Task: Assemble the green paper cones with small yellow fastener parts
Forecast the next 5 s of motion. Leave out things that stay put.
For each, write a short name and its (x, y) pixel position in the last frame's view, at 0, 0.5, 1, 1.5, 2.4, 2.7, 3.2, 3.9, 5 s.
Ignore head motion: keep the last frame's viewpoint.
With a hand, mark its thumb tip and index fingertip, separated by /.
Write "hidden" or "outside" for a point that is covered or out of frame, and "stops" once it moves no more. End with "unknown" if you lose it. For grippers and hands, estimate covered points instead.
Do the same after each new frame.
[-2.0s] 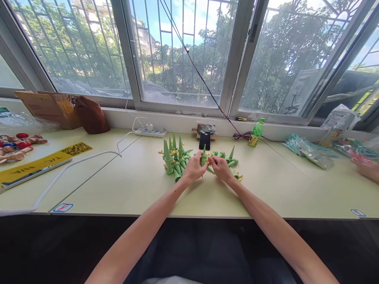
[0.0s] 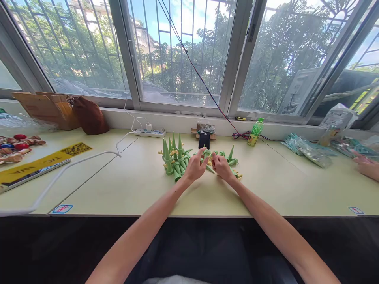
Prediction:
green paper cone: (207, 157) (206, 157) (206, 158) (206, 160) (209, 163) (210, 162) (216, 161) (246, 160) (244, 155)
left hand: (208, 158)/(208, 149) (211, 160)/(211, 156) (211, 162)/(209, 158) (209, 161)/(208, 161) (206, 166)/(206, 169) (206, 166)/(207, 170) (210, 168)/(210, 162) (214, 169)/(217, 169) (215, 169)/(217, 170)
right hand: (213, 153)/(212, 165) (213, 152)/(216, 167) (211, 153)/(216, 168) (212, 154)/(218, 165) (207, 162)/(208, 164) (208, 162)/(209, 167) (214, 159)/(212, 159) (246, 150)/(243, 153) (233, 154)/(231, 156)

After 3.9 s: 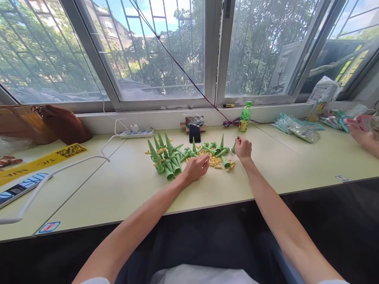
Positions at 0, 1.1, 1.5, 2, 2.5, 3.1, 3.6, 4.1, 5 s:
green paper cone: hidden hidden hidden hidden hidden (223, 146) (212, 152) (209, 150) (199, 154)
left hand: (207, 161)/(210, 161) (208, 161)/(210, 161) (208, 162)/(211, 163) (209, 163)/(211, 163) (210, 164)/(213, 165) (209, 163)/(212, 163) (210, 156)/(211, 154) (208, 154)/(203, 162) (204, 151)/(201, 159)
right hand: (237, 138)/(235, 140) (224, 143)/(223, 146) (227, 147)/(224, 145) (225, 149)/(222, 147) (223, 150)/(222, 148) (220, 142)/(220, 145) (211, 149)/(212, 151) (214, 150)/(214, 152) (211, 162)/(212, 161)

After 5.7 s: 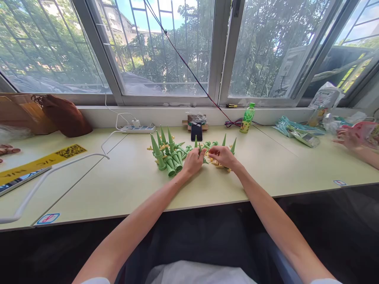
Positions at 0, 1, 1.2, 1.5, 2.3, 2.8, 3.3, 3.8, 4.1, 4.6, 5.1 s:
left hand: (205, 149)/(201, 157) (203, 147)/(196, 156) (203, 147)/(195, 156) (203, 147)/(194, 156) (203, 148)/(197, 158) (204, 149)/(195, 159) (203, 148)/(198, 159) (207, 156)/(206, 154) (209, 159)/(206, 154) stops
right hand: (209, 155)/(209, 155) (204, 155)/(203, 153) (203, 157)/(202, 154) (203, 158)/(202, 155) (203, 157)/(204, 159) (202, 157)/(203, 160) (204, 155)/(203, 159) (206, 152)/(204, 155) stops

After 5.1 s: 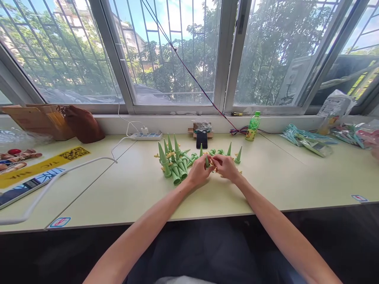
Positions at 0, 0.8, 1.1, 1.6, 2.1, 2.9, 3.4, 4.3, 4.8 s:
left hand: (214, 167)/(212, 163) (212, 166)/(211, 160) (213, 163)/(211, 160) (211, 161)/(209, 160) (210, 160)/(208, 159) (210, 158)/(209, 162) (211, 158)/(213, 162) (207, 153)/(208, 157) (213, 157)/(212, 158)

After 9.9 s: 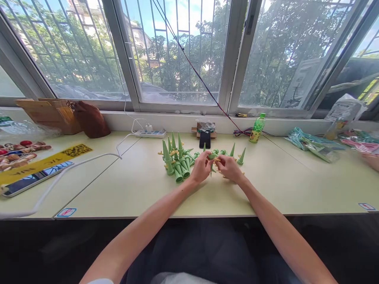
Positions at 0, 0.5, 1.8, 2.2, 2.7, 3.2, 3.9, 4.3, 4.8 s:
left hand: (213, 160)/(213, 157) (213, 159)/(213, 156) (213, 159)/(213, 156) (213, 160)/(213, 157) (214, 161)/(215, 157) (217, 162)/(216, 157) (213, 153)/(210, 150) (209, 150)/(209, 156) (215, 156)/(213, 155)

